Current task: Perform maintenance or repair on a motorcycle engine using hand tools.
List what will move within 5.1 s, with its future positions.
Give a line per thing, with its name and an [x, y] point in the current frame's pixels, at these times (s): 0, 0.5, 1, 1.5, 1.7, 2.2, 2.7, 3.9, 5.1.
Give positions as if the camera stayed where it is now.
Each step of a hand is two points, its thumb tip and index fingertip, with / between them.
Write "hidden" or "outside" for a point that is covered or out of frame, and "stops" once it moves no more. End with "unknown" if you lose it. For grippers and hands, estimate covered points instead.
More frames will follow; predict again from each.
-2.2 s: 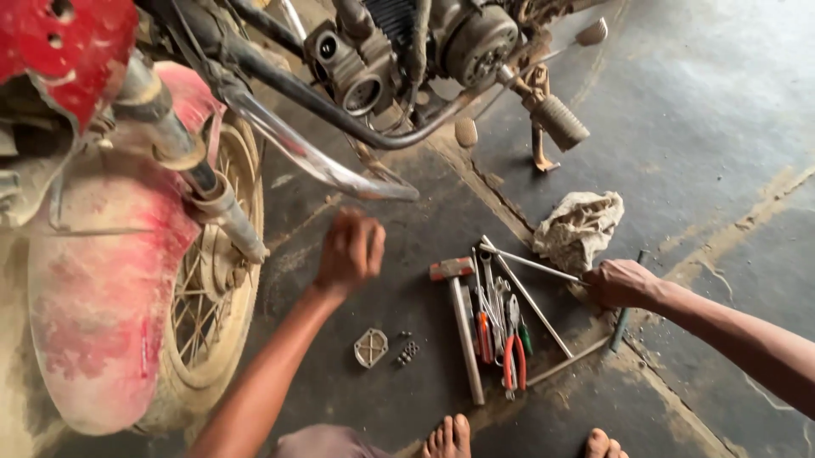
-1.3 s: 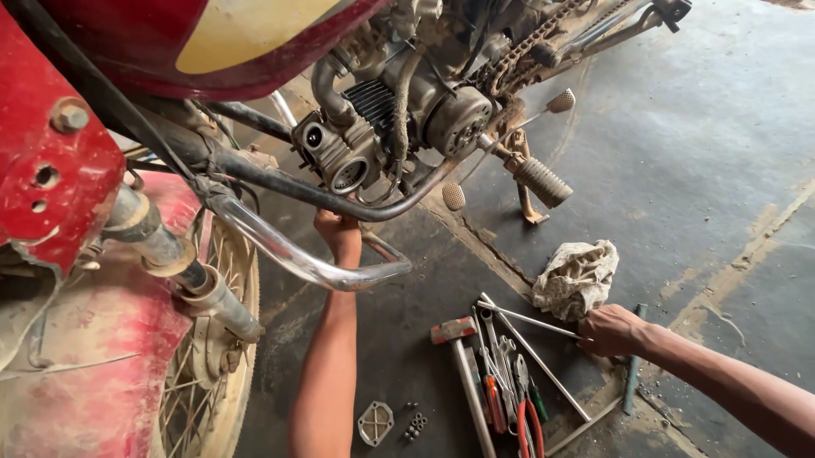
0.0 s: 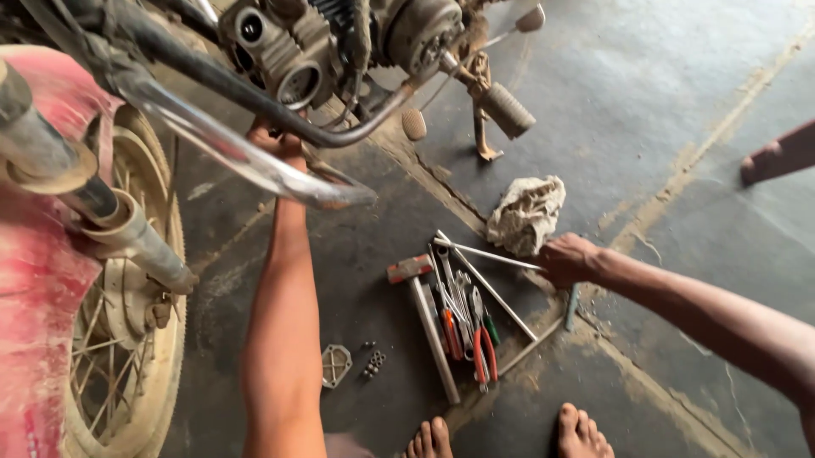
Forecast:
left hand: [301, 113]/[291, 107] [305, 105]/[303, 106] [307, 106]/[299, 107] [285, 120]/[278, 121] [283, 123]/[269, 120] [291, 118]/[284, 120] [295, 119]/[283, 118] [297, 112]/[285, 115] [294, 108]/[285, 116]
right hand: [541, 273]/[540, 264] [471, 222]/[475, 206] [364, 158]/[370, 156] [304, 130]/[293, 130] [305, 122]/[291, 120] [312, 123]/[301, 109] [334, 135]/[319, 132] [325, 140]/[325, 128] [323, 131]/[324, 124]

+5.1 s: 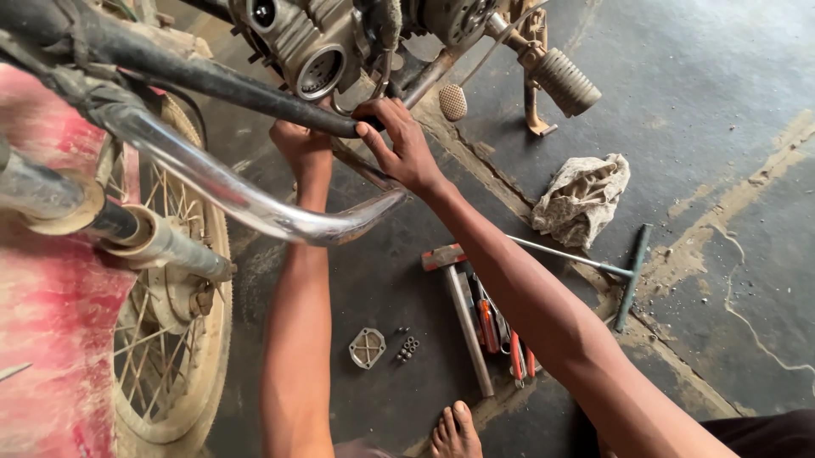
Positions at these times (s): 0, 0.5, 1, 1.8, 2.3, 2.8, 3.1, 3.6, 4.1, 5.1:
left hand: [329, 95]/[320, 103] [329, 95]/[317, 97] [329, 97]/[320, 97] [330, 93]/[320, 100] [333, 95]/[317, 92] [335, 94]/[320, 102] [334, 97]/[327, 99] [329, 93]/[316, 94] [327, 94]/[312, 91] [325, 93]/[306, 89]

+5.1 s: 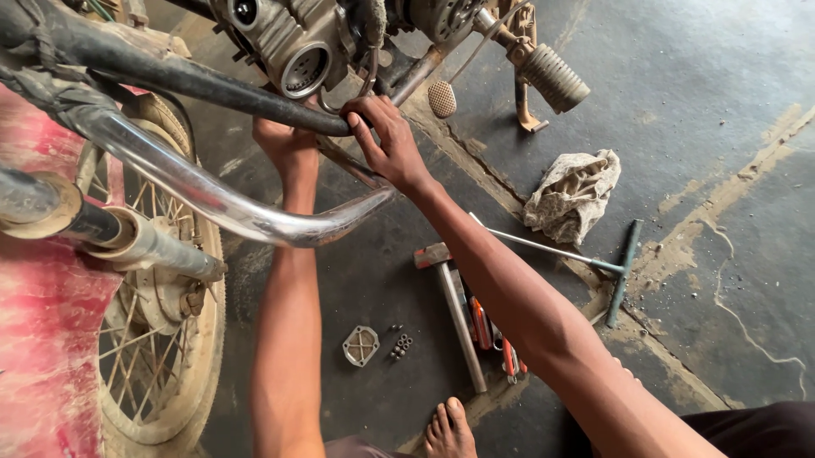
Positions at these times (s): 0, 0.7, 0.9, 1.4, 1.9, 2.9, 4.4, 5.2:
left hand: [315, 95]/[294, 91] [317, 99]/[293, 92] [317, 103]/[298, 97] [344, 229]/[343, 233] [383, 315]/[384, 311] [301, 140]/[300, 133] [308, 92]/[309, 74] [328, 87]/[318, 74]
right hand: [350, 115]/[347, 113] [352, 113]/[349, 112] [352, 116]/[349, 113] [352, 115]/[350, 111] [348, 117]/[344, 112] [350, 113]/[346, 111] [373, 74]/[373, 66] [484, 285]/[486, 274]

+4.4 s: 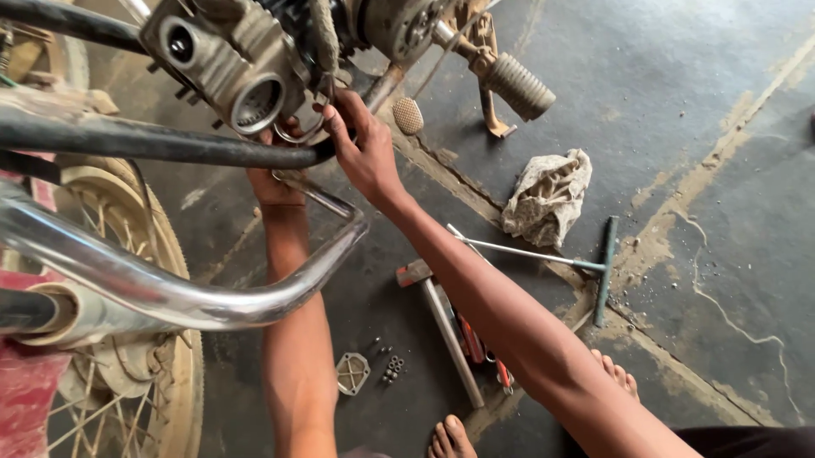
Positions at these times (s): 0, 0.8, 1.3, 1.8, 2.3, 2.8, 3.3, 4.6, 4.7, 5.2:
small silver spanner: hidden hidden [463, 271] [443, 254] [317, 153] [313, 138] hidden [321, 122] [322, 123] [328, 121]
left hand: [262, 129]/[261, 109] [284, 121]/[272, 108] [284, 125]/[269, 110] [275, 131]/[253, 129] [297, 146]/[287, 144] [303, 149]/[296, 145] [308, 155]/[288, 120] [308, 152]/[279, 113] [307, 149]/[281, 115] [307, 146]/[272, 113]
right hand: [329, 107]/[328, 97] [474, 300]/[474, 288] [474, 302]/[475, 294] [441, 262]/[448, 257] [334, 158]/[328, 157] [319, 128]/[316, 124] [334, 118]/[329, 109] [355, 123]/[343, 108] [354, 128]/[344, 110] [350, 113]/[347, 120]

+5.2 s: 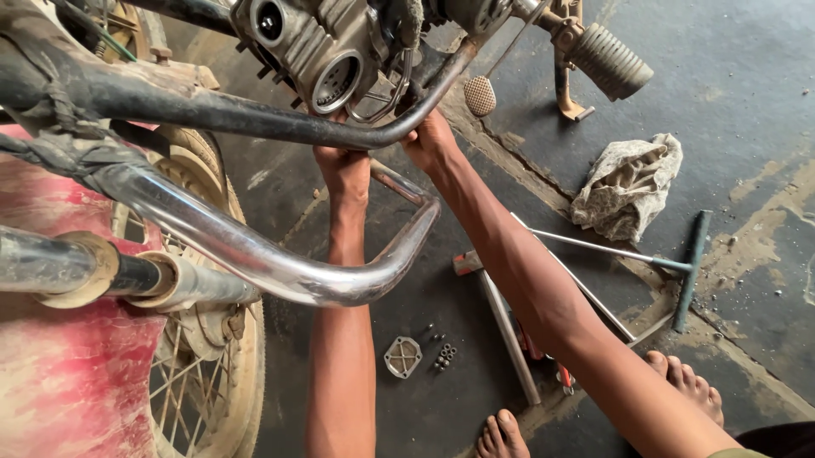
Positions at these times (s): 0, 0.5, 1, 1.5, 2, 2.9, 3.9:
small silver spanner: [386, 99] [387, 91] [391, 86] [389, 87] [390, 88] [400, 79] [395, 88]
left hand: [366, 125]/[334, 91] [370, 127]/[330, 91] [367, 122]/[332, 87] [369, 124]/[348, 95] [353, 125]/[338, 106] [352, 124]/[333, 116] [346, 117]/[328, 108]
right hand: [408, 92]/[405, 99] [407, 76]/[399, 82] [409, 77]/[407, 87] [409, 80]/[405, 85] [407, 78]/[406, 88] [406, 67]/[402, 75] [424, 79]/[406, 83]

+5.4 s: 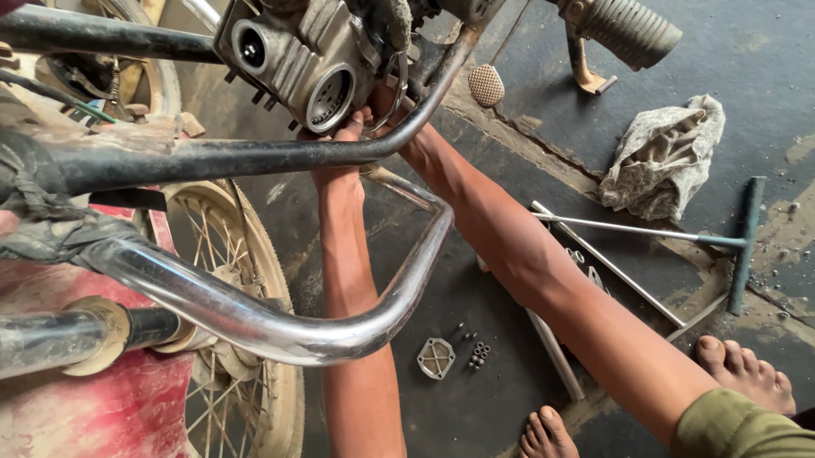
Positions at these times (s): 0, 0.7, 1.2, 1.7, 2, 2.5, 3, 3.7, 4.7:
small silver spanner: hidden [380, 106] [383, 108] [380, 113] [385, 114] [380, 122] [390, 96] [385, 81] [385, 109]
right hand: [377, 62]/[360, 75] [396, 101]/[378, 94] [403, 111]/[388, 103] [403, 117]/[384, 108] [419, 127]/[410, 115] [410, 141]/[404, 129] [400, 80]/[393, 81] [380, 66]/[378, 65] [426, 105]/[411, 105]

